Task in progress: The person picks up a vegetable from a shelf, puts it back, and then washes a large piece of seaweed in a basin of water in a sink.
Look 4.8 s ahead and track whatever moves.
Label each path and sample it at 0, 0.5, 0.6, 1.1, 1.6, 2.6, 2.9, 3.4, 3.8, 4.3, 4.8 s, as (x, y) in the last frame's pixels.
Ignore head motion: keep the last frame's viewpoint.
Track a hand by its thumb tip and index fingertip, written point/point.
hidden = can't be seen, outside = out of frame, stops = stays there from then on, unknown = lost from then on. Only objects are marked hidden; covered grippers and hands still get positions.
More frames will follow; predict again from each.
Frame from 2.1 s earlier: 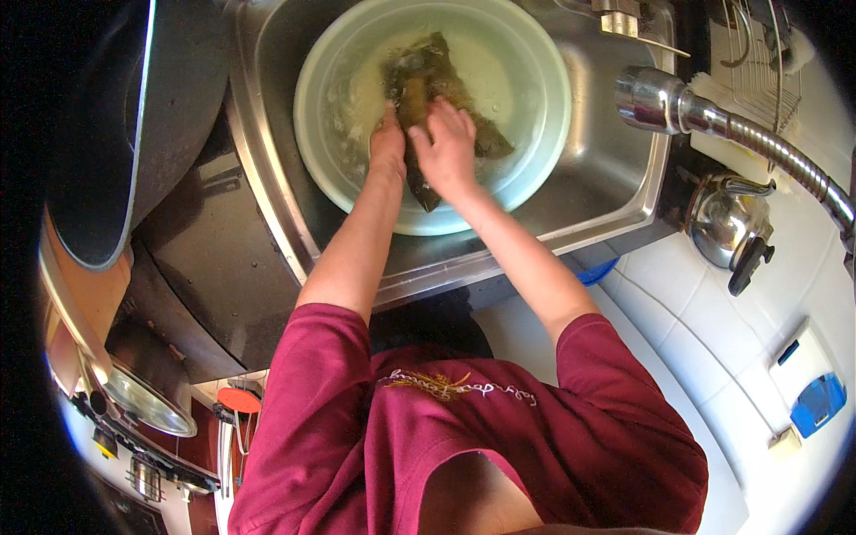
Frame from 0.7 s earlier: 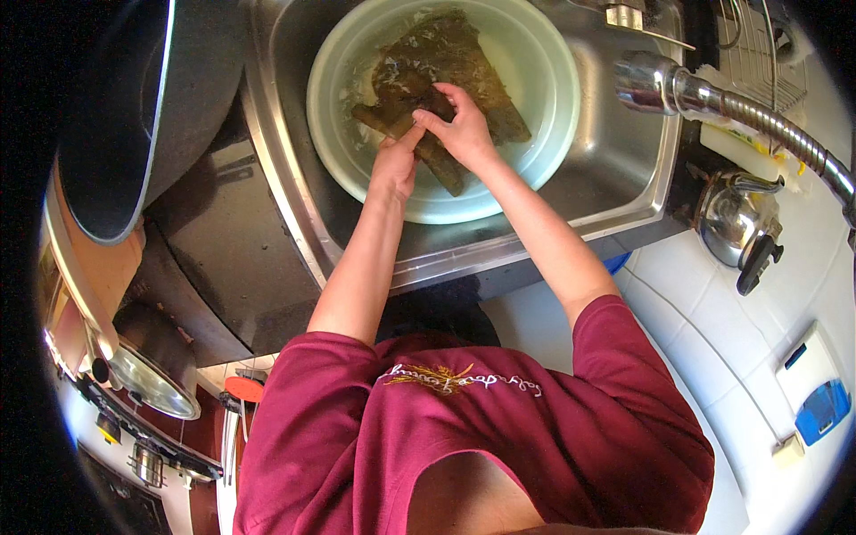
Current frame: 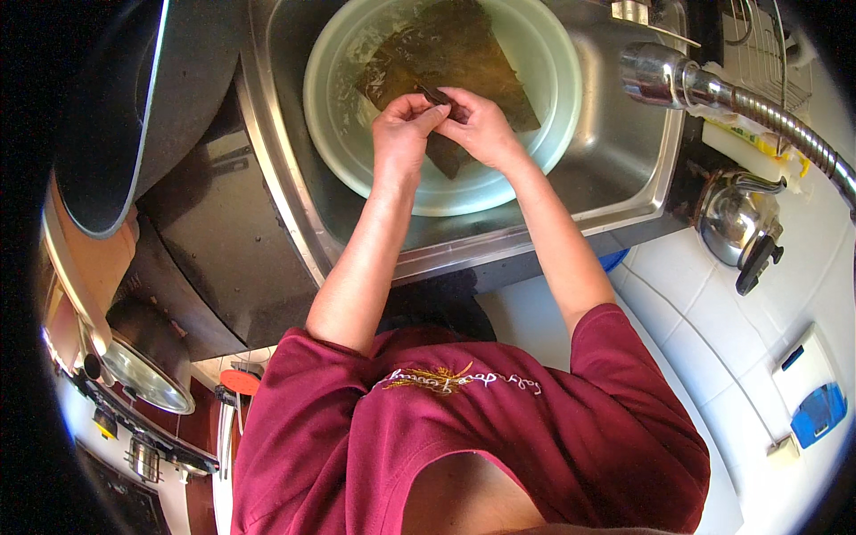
large brown-green seaweed sheet: (448, 64) (441, 72) (439, 89) (435, 101) (437, 90) (437, 85) (437, 88) (438, 73) (442, 77) stops
left hand: (442, 106)/(436, 102) (440, 122)/(437, 117) (437, 124)/(433, 117) (411, 95)/(427, 99) (420, 92)/(428, 100) (455, 103)/(447, 105) (407, 84)/(397, 95) (425, 82)/(422, 88) (412, 73)/(418, 87) (414, 84)/(416, 91) (417, 89)/(424, 98)
right hand: (431, 120)/(434, 92) (436, 135)/(420, 73) (440, 133)/(431, 77) (450, 89)/(448, 90) (427, 100)/(433, 94) (446, 76)/(451, 93) (435, 81)/(440, 85) (429, 78)/(433, 78) (421, 79)/(428, 78) (424, 83)/(427, 81) (429, 83)/(429, 83)

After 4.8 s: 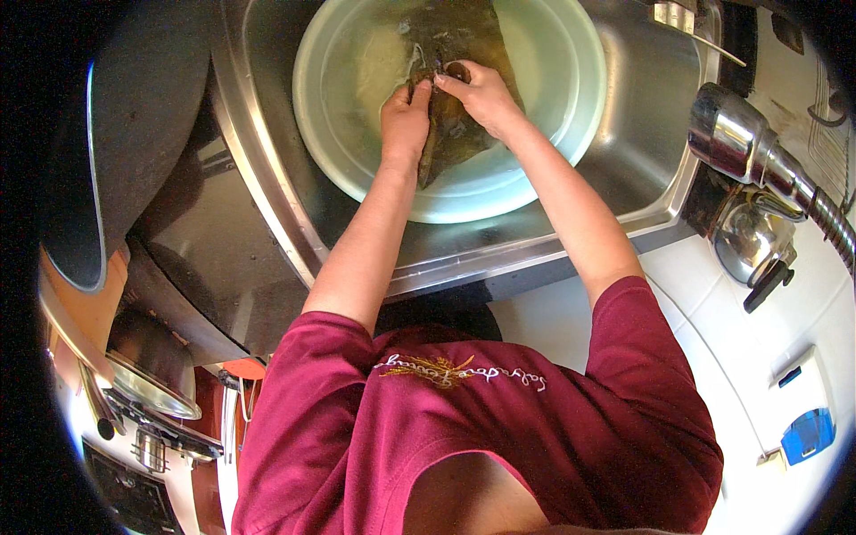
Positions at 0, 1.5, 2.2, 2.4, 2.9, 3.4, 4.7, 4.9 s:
left hand: (424, 81)/(431, 89) (368, 79)/(423, 70) (406, 78)/(416, 60) (455, 86)/(453, 64) (473, 136)/(494, 153) (407, 77)/(411, 81) (448, 138)/(455, 136) (463, 143)/(473, 136)
right hand: (437, 73)/(437, 73) (414, 88)/(439, 50) (407, 87)/(413, 60) (450, 64)/(457, 48) (502, 64)/(487, 63) (507, 66)/(495, 58) (499, 82)/(498, 82) (510, 83)/(509, 82)

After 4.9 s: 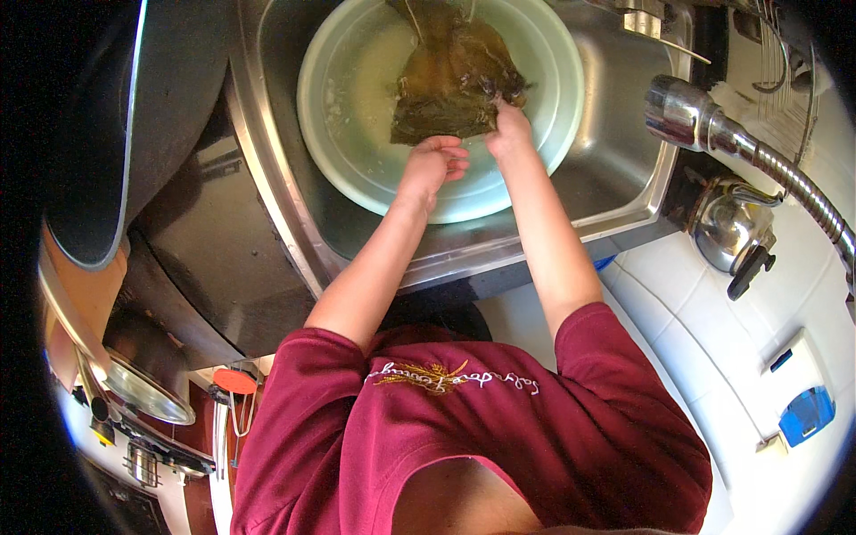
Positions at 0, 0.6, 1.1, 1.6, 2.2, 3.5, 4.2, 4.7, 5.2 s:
large brown-green seaweed sheet: (452, 78) (498, 107) (414, 121) (420, 88) (414, 77) (415, 92) (414, 85) (425, 85) (428, 82)
left hand: (450, 150)/(459, 144) (499, 129)/(517, 119) (383, 97)/(409, 74) (410, 94)/(432, 81) (415, 119)/(435, 104) (458, 116)/(469, 114) (375, 109)/(394, 88) (400, 119)/(424, 97) (397, 106)/(411, 95)
right hand: (492, 93)/(492, 92) (563, 172)/(544, 150) (544, 196)/(537, 190) (459, 113)/(469, 87) (425, 126)/(432, 96) (477, 106)/(480, 99) (379, 138)/(369, 111) (399, 112)/(406, 83) (425, 127)/(427, 111)

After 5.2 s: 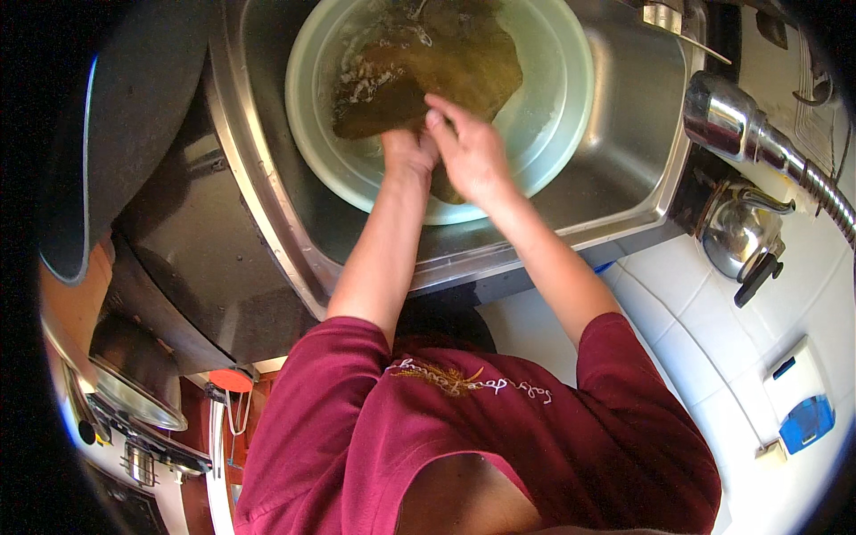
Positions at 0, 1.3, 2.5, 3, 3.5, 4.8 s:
large brown-green seaweed sheet: (431, 72) (420, 86) (447, 81) (448, 85) stops
left hand: (396, 97)/(412, 86) (408, 85)/(425, 67) (409, 119)/(427, 103) (417, 115)/(438, 108) (400, 98)/(426, 81) (393, 69)/(421, 57)
right hand: (427, 120)/(429, 103) (435, 104)/(451, 69) (427, 133)/(429, 105) (421, 163)/(410, 141) (401, 117)/(398, 82) (391, 88)/(394, 51)

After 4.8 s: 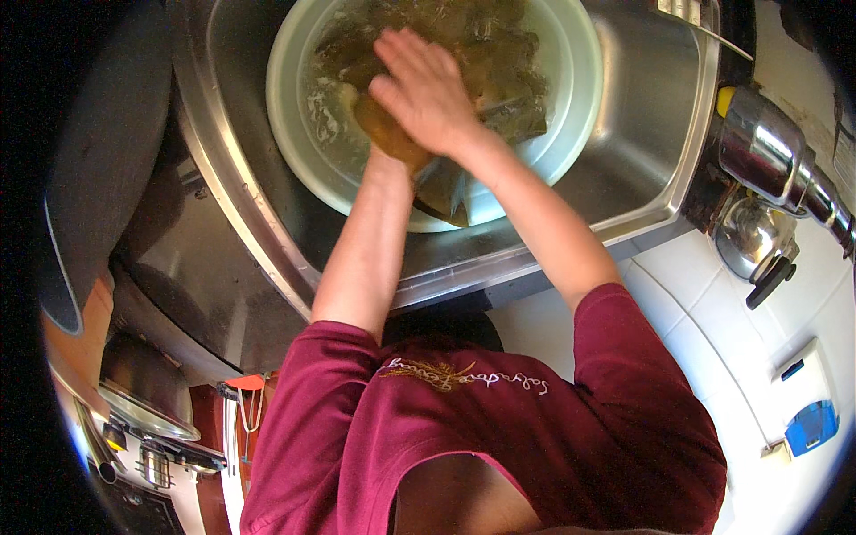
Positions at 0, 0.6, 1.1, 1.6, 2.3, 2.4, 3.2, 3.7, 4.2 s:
large brown-green seaweed sheet: (439, 88) (429, 99) (432, 96) (436, 89) (423, 95) (424, 90) (434, 90) (434, 108) (425, 112)
left hand: (382, 68)/(413, 52) (383, 73)/(404, 52) (417, 76)/(431, 57) (422, 87)/(440, 69) (373, 102)/(395, 84) (381, 100)/(403, 81) (379, 71)/(404, 49) (404, 65)/(425, 57) (389, 82)/(408, 59)
right hand: (379, 91)/(381, 50) (429, 72)/(427, 40) (420, 65)/(433, 31) (445, 102)/(449, 68) (383, 139)/(382, 97) (375, 119)/(379, 74) (386, 48)/(402, 16) (424, 46)/(438, 18) (398, 83)/(403, 54)

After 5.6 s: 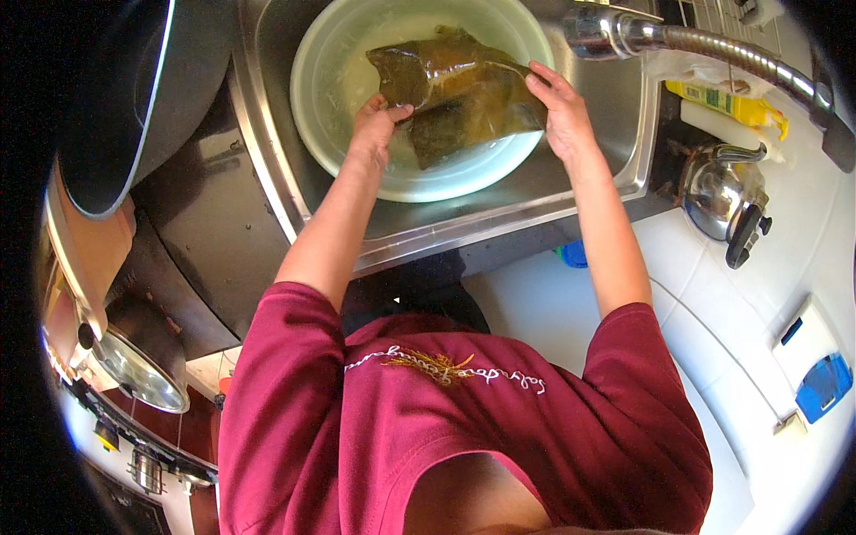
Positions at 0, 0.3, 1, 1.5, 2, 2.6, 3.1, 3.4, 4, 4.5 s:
large brown-green seaweed sheet: (457, 94) (447, 100) (477, 139) (440, 71) (429, 65) (425, 75) (429, 77) (443, 79) (448, 100) (451, 48)
left hand: (409, 105)/(384, 93) (372, 106)/(340, 72) (346, 113)/(354, 63) (354, 90)/(360, 67) (383, 98)/(379, 46) (361, 72)/(339, 60) (348, 87)/(350, 85) (375, 55)/(362, 51) (407, 102)/(403, 98) (377, 40)/(370, 11)
right hand: (530, 82)/(530, 68) (545, 114)/(549, 84) (601, 159)/(605, 130) (527, 121)/(536, 93) (478, 74)/(504, 50) (483, 63)/(492, 61) (497, 64)/(498, 69) (511, 80)/(508, 80) (537, 112)/(530, 112) (585, 73)/(577, 66)

